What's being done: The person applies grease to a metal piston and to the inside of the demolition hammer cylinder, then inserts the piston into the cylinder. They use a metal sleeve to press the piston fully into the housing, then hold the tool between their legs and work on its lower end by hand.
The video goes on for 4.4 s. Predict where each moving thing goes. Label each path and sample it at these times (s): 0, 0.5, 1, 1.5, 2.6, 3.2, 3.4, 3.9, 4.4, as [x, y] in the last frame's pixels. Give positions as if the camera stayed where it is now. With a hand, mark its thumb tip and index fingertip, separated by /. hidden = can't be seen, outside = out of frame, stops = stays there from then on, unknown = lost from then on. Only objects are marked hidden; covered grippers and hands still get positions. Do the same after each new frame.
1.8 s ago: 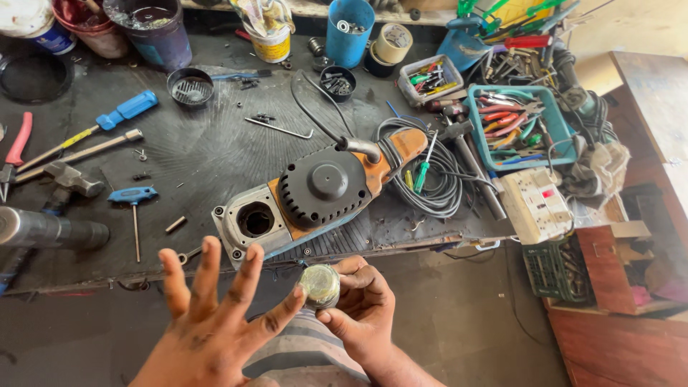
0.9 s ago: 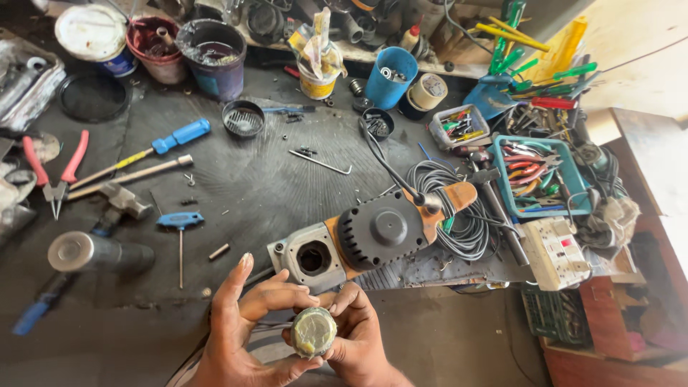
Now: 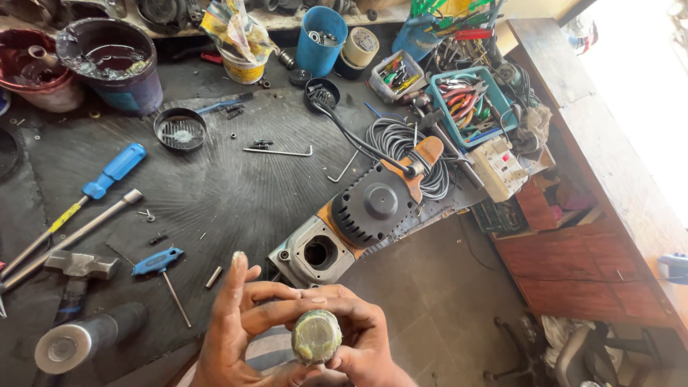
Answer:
greased metal piston: [316, 336] [323, 327] [320, 326] [316, 324] [356, 313] [369, 300] [364, 300] [332, 306] [304, 289]
left hand: [315, 378]/[240, 259] [285, 356]/[221, 302] [294, 351]/[249, 297] [291, 338]/[255, 324] [225, 215]/[212, 180] [227, 221]/[227, 209] [236, 242]/[233, 230] [349, 347]/[268, 274] [323, 312]/[240, 243]
right hand: [338, 365]/[313, 307] [349, 343]/[329, 300] [347, 340]/[327, 297] [341, 338]/[322, 295] [389, 327]/[363, 294] [404, 313]/[377, 283] [400, 310]/[370, 282] [361, 323]/[342, 289] [330, 315]/[333, 281]

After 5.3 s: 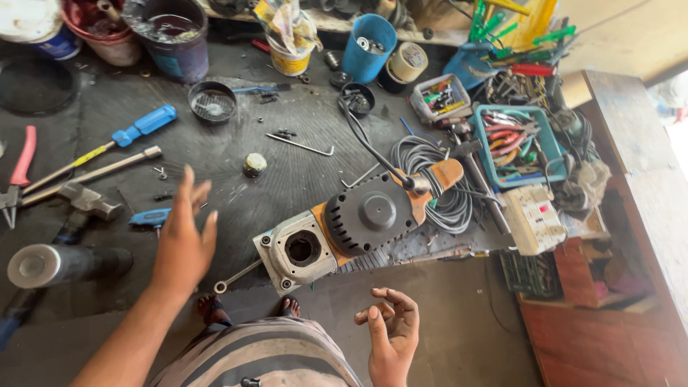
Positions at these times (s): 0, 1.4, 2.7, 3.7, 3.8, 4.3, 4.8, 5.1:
left hand: [218, 217]/[186, 168] outside outside outside outside outside outside/[144, 380] outside
right hand: [374, 312]/[387, 294] [314, 338]/[324, 320] outside outside outside outside outside outside

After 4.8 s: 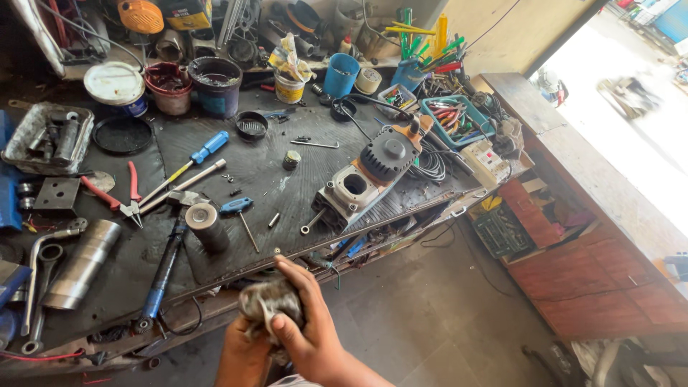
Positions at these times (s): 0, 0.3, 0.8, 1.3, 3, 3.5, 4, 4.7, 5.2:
dark steel hammer cylinder: [206, 227] [206, 227] [206, 227] [206, 227] [206, 227] [198, 219] [194, 227] [164, 322] [180, 327]
dirty crumpled rag: [271, 306] [293, 304] [280, 334] [176, 311] [146, 241] stops
small oil squeeze bottle: hidden hidden hidden hidden hidden hidden hidden [282, 285] [259, 302]
left hand: [270, 328]/[272, 302] [278, 342]/[311, 305] [295, 329]/[286, 315] [171, 299]/[164, 282] [219, 279]/[176, 297] [228, 209]/[178, 217] [221, 217]/[185, 218] [127, 303]/[173, 296] [146, 322]/[174, 311]
right hand: [272, 318]/[283, 266] [304, 281]/[302, 278] [314, 327]/[261, 329] [292, 362]/[268, 351] unknown

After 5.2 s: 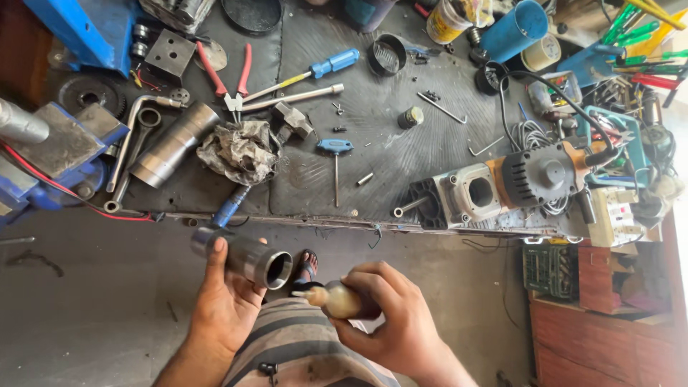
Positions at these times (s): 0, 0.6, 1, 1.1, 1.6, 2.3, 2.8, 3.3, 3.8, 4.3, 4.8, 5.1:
dark steel hammer cylinder: [243, 257] [240, 271] [246, 271] [247, 270] [258, 272] [306, 263] [312, 263] [358, 222] [353, 242] [349, 247] [324, 229] [324, 199]
small oil squeeze bottle: [340, 300] [327, 300] [334, 302] [330, 315] [345, 303] [398, 290] [446, 275] [435, 272] [446, 265] [444, 264] [618, 241] [531, 156]
left hand: [217, 244]/[243, 240] [218, 263]/[241, 256] [226, 263]/[247, 257] [228, 262]/[249, 257] [239, 261]/[258, 257] [289, 239]/[313, 249] [329, 238]/[321, 252] [338, 204]/[360, 205] [343, 233]/[353, 225] [336, 239]/[347, 229] [327, 206]/[333, 221] [324, 212]/[311, 199]
right hand: [340, 320]/[350, 282] [330, 317]/[326, 289] [333, 321]/[339, 295] [333, 325]/[341, 299] [341, 325]/[349, 301] [396, 306]/[406, 275] [445, 289]/[455, 262] [436, 287]/[445, 255] [453, 273]/[458, 244] [453, 282]/[455, 250] [619, 252]/[633, 226] [526, 176]/[560, 144]

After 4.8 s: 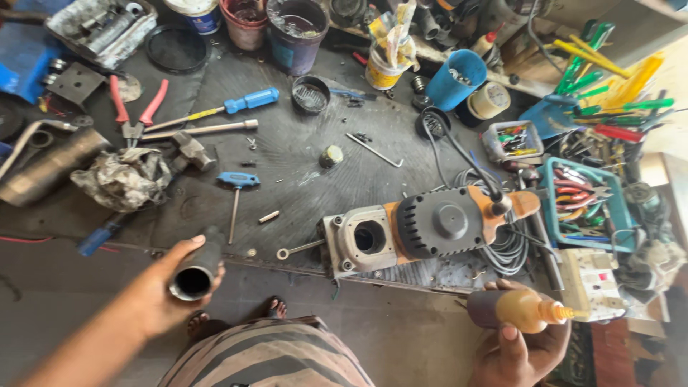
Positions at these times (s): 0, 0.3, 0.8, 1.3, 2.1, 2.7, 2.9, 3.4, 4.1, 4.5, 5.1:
dark steel hammer cylinder: [198, 268] [198, 234] [194, 226] [199, 227] stops
orange and blue demolition hammer body: [425, 228] [425, 228] [425, 228] [425, 228] [425, 228] [425, 228] [425, 228] [425, 228] [437, 264] outside [289, 377]
small oil squeeze bottle: [514, 310] [399, 198] [302, 138] [306, 146] stops
left hand: [201, 241]/[217, 260] [194, 248]/[184, 233] [210, 247]/[186, 196] [208, 250]/[188, 209] [200, 261]/[188, 218] [222, 333]/[234, 311] [251, 308]/[259, 285] [281, 251]/[286, 245] [292, 257]/[308, 250] outside/[287, 371] outside
right hand: [499, 324]/[529, 292] [384, 219]/[418, 184] [299, 152]/[302, 121] [305, 163]/[306, 119] outside outside [379, 377]/[387, 371] [502, 264]/[525, 245] [546, 247]/[539, 235] outside [332, 331]/[315, 327]

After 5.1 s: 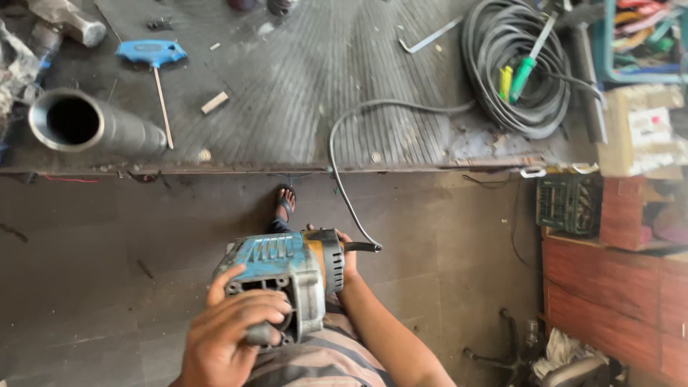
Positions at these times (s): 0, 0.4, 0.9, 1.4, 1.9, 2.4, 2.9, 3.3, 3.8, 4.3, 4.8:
orange and blue demolition hammer body: [288, 279] [286, 216] [299, 226] [286, 234] [284, 235] [287, 198] [293, 195] [288, 187] stops
left hand: [277, 323]/[271, 320] [290, 241]/[298, 233] [305, 244]/[312, 242] [289, 251]/[291, 250] [290, 267]/[291, 267] [290, 216]/[296, 210] [300, 197]/[301, 189] [305, 198]/[307, 170] [308, 182]/[314, 152] [271, 173]/[304, 163] [281, 170]/[325, 176]
right hand: [335, 223]/[315, 222] [336, 189]/[304, 184] [329, 189]/[301, 183] [329, 192]/[303, 186] [328, 184]/[303, 178] [329, 200]/[300, 196] [323, 189]/[313, 190] [274, 184]/[293, 181] [246, 204]/[264, 195] [250, 225]/[265, 202] [246, 218]/[255, 194]

